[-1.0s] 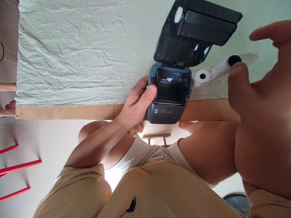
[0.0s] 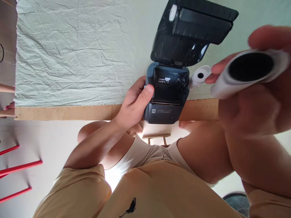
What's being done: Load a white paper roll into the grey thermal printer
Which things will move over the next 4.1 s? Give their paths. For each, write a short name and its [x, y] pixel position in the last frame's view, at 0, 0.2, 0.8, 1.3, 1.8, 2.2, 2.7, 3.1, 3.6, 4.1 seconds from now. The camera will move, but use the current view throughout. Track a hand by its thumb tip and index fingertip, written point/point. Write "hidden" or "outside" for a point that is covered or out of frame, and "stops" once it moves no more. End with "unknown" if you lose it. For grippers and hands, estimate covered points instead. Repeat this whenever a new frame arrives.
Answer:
white paper roll with wide black core: [210, 71] hidden [165, 89] [164, 92] [166, 96] [167, 97] [167, 111] [165, 110] [164, 111] [160, 109]
left hand: [145, 85]/[160, 89] [147, 88]/[159, 89] [148, 90]/[159, 91] [150, 91]/[160, 81] [162, 116]/[148, 59] [162, 123]/[152, 60] [161, 125]/[153, 61] [154, 99]/[158, 75] [151, 100]/[156, 70] [133, 67]/[155, 86]

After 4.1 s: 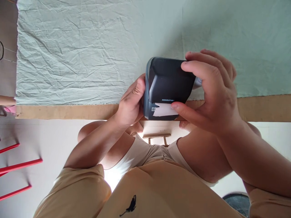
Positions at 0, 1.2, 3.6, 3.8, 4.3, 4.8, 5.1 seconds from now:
white paper roll with narrow core: [198, 82] [198, 82] [198, 82] [203, 78] [204, 83] [201, 84] [203, 80]
white paper roll with wide black core: [165, 110] [172, 91] [243, 63] stops
left hand: [137, 66]/[158, 86] [152, 89]/[162, 85] unknown
right hand: [164, 101]/[171, 69] [196, 85]/[191, 87] [200, 87]/[205, 66] [196, 87]/[194, 67] [197, 90]/[191, 66] [192, 94]/[190, 64] [196, 92]/[190, 70]

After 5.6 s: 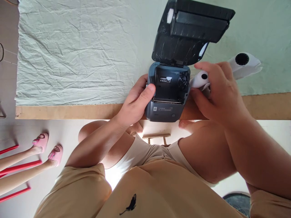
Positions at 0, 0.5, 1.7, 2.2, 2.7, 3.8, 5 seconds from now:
grey thermal printer: [169, 85] [168, 86] [169, 87] [170, 87] [171, 91] [171, 91] [168, 90]
white paper roll with narrow core: [200, 79] [192, 81] [168, 94] [172, 98] [170, 110] [167, 112] [164, 111]
left hand: [150, 85]/[162, 83] [149, 95]/[164, 82] [146, 101]/[162, 84] [163, 120]/[153, 64] [156, 131]/[150, 66] [145, 94]/[163, 77] [131, 72]/[156, 92]
right hand: [191, 90]/[188, 67] [182, 90]/[185, 82] [167, 106]/[173, 110] [177, 94]/[194, 48] [205, 93]/[199, 53] [171, 100]/[169, 71] [168, 108]/[167, 69]

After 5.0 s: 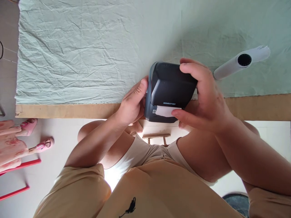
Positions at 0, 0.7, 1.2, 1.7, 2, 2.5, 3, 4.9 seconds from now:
grey thermal printer: [170, 90] [170, 90] [173, 89] [173, 87] [171, 94] [171, 94] [171, 85] [171, 84]
white paper roll with narrow core: [166, 111] [165, 110] [170, 109] [173, 94] [175, 102] [176, 101] [247, 75] [198, 75]
left hand: [133, 71]/[157, 92] [146, 70]/[149, 93] [142, 82]/[163, 88] [153, 94]/[162, 88] [159, 107]/[168, 96] [168, 100]/[168, 95] [147, 90]/[163, 82] [149, 92]/[162, 85]
right hand: [169, 108]/[169, 69] [170, 106]/[171, 64] [180, 101]/[183, 76] unknown

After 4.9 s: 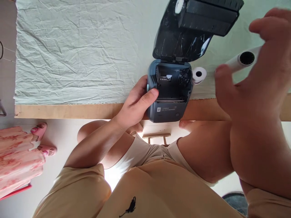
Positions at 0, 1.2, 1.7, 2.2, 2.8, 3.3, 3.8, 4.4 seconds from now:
white paper roll with wide black core: [239, 62] [222, 68] [241, 57] hidden [168, 87] [170, 92] [170, 92] [171, 95]
left hand: [148, 92]/[161, 85] [144, 92]/[163, 86] [151, 92]/[163, 84] [140, 94]/[161, 83] [150, 100]/[161, 92] [149, 95]/[160, 90] [157, 119]/[161, 88] [159, 128]/[161, 80]

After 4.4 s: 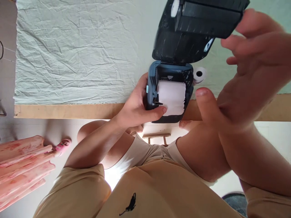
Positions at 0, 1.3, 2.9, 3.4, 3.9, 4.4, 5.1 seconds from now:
white paper roll with wide black core: [171, 95] [168, 110] [165, 107] [163, 109] [167, 100] [170, 92] [169, 95]
left hand: [159, 128]/[162, 80] [156, 102]/[160, 84] [128, 65]/[158, 86] [125, 63]/[159, 81] unknown
right hand: [197, 93]/[205, 59] [172, 98]/[180, 70] [175, 93]/[178, 70] [166, 102]/[180, 70] unknown

